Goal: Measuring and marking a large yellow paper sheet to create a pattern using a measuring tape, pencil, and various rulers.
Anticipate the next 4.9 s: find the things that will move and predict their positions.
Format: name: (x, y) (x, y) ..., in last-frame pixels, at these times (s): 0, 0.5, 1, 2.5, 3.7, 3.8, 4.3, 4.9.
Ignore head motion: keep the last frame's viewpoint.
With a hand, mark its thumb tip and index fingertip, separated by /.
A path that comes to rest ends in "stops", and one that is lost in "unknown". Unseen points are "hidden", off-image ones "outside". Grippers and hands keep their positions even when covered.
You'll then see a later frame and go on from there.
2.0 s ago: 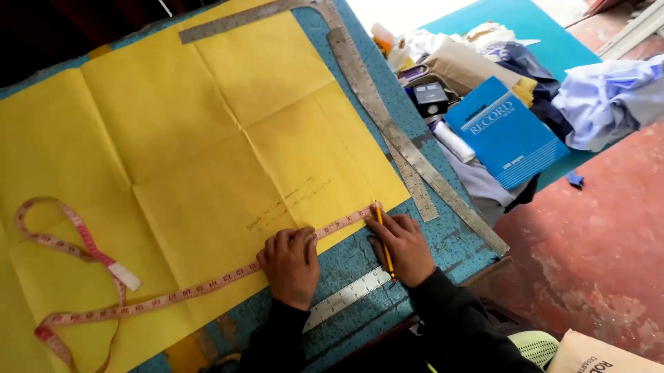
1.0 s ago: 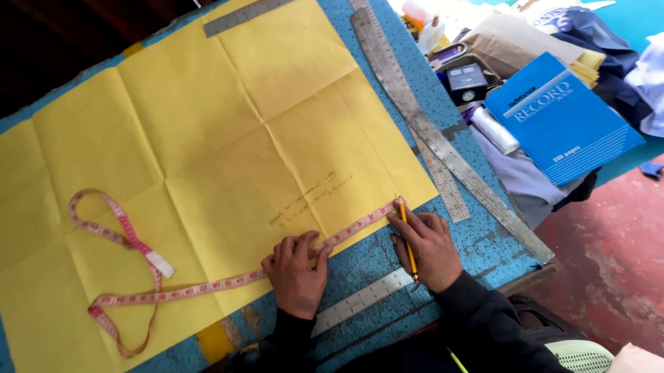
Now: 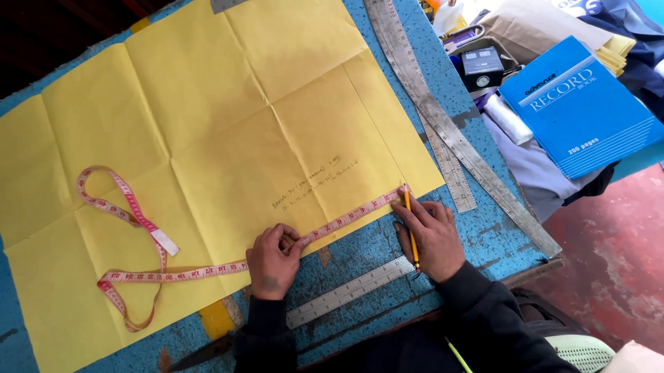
yellow pencil: (412, 229) (412, 229) (412, 230) (417, 230) (361, 267) (359, 268) (351, 270) (349, 270)
right hand: (398, 226)/(393, 207) (399, 225)/(393, 208) (399, 226)/(394, 209) (396, 227)/(391, 206) (346, 262)/(337, 245) (344, 261)/(334, 245) (336, 264)/(324, 254) (335, 264)/(322, 254)

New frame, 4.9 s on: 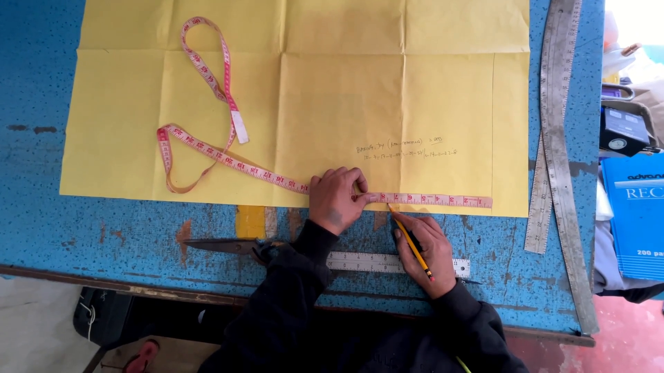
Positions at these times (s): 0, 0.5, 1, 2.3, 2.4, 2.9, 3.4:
pink measuring tape: (237, 165) (238, 165) (236, 166) (240, 192) stops
yellow pencil: (412, 243) (418, 245) (421, 247) (406, 234) (405, 234) (379, 247) (287, 262)
left hand: (373, 199)/(361, 193) (373, 199)/(361, 193) (371, 201)/(362, 195) (230, 191)/(204, 191) (228, 191)/(204, 189) (225, 190)/(207, 187) (229, 189)/(210, 188)
right hand: (399, 231)/(392, 216) (406, 229)/(395, 218) (402, 229)/(391, 220) (400, 218)/(401, 204) (400, 218)/(400, 204) (375, 214)/(370, 197) (274, 242)/(273, 226)

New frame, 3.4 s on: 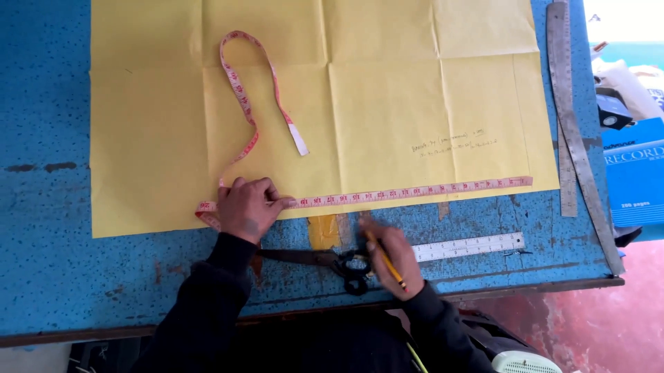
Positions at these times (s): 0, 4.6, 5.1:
yellow pencil: (387, 261) (387, 239) (387, 240)
right hand: (369, 244)/(362, 230) (378, 233)/(378, 217) (380, 233)/(378, 216)

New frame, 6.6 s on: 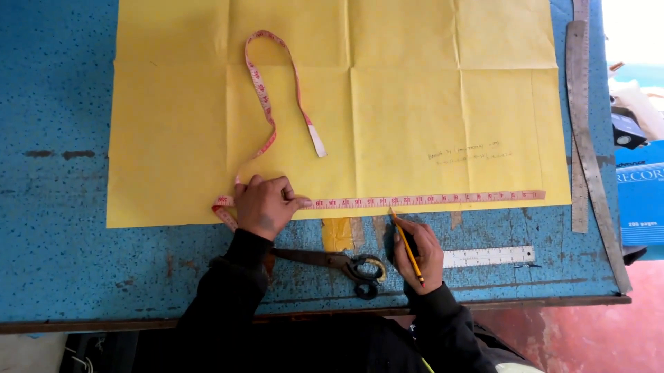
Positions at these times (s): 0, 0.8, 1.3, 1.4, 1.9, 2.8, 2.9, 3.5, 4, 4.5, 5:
pink measuring tape: (320, 203) (323, 203) (322, 203) (322, 204) (322, 205) (320, 203) (320, 203) (320, 202) (320, 204) (320, 203) (295, 205)
left hand: (308, 202)/(288, 202) (311, 202)/(292, 203) (310, 202)/(292, 205) (311, 202)/(292, 205) (312, 201)/(291, 204) (308, 202)/(288, 203) (308, 203)/(289, 203) (307, 202)/(289, 202) (308, 201)/(289, 202) (309, 202)/(290, 202) (277, 209)/(252, 202)

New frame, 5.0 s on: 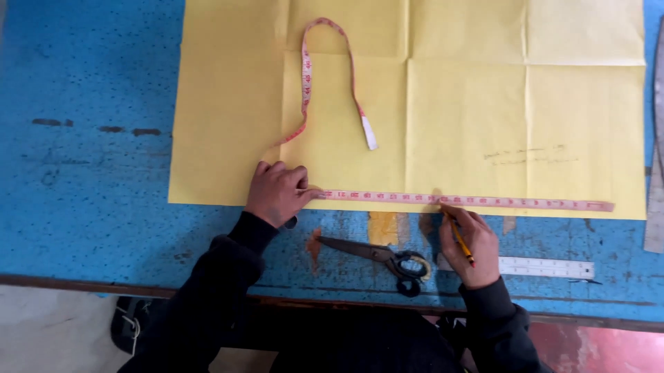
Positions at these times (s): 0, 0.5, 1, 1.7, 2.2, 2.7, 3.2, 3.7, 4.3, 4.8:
pink measuring tape: (342, 195) (300, 196) (287, 193) (296, 189) (300, 191) (296, 188) stops
yellow pencil: (460, 238) (454, 240) (449, 243) (450, 237) (391, 260) (359, 247) (363, 232) (363, 231) (366, 233) (348, 236)
left hand: (324, 197)/(299, 189) (260, 196)/(233, 193) (246, 188)/(226, 179) (272, 212)/(270, 186) (280, 213)/(278, 187) (278, 212)/(275, 187) (273, 214)/(271, 189) stops
right hand: (445, 221)/(439, 211) (440, 220)/(434, 208) (436, 219)/(433, 207) (437, 220)/(434, 207) (382, 246)/(373, 230) (348, 235)/(345, 220) (352, 216)/(351, 205) (353, 216)/(351, 206) (356, 215)/(353, 206) (340, 224)/(337, 212)

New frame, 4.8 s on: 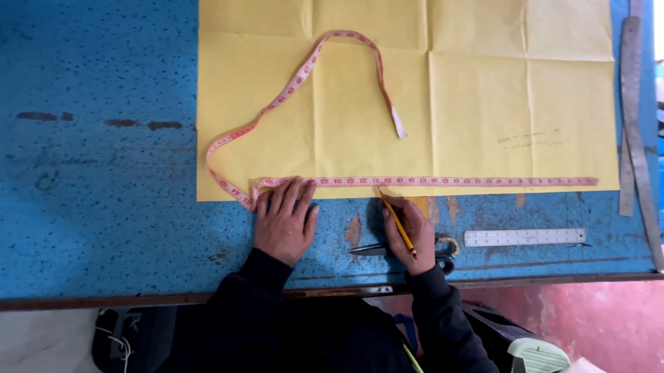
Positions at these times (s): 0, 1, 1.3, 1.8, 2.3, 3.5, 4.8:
yellow pencil: (398, 224) (384, 225) (385, 227) (374, 224) (379, 226) (362, 227) (365, 223)
right hand: (388, 213)/(385, 201) (373, 212)/(367, 201) (369, 213)/(362, 204) (361, 212)/(353, 200) (361, 210)/(354, 204) (347, 211)/(338, 203) (352, 209)/(345, 198)

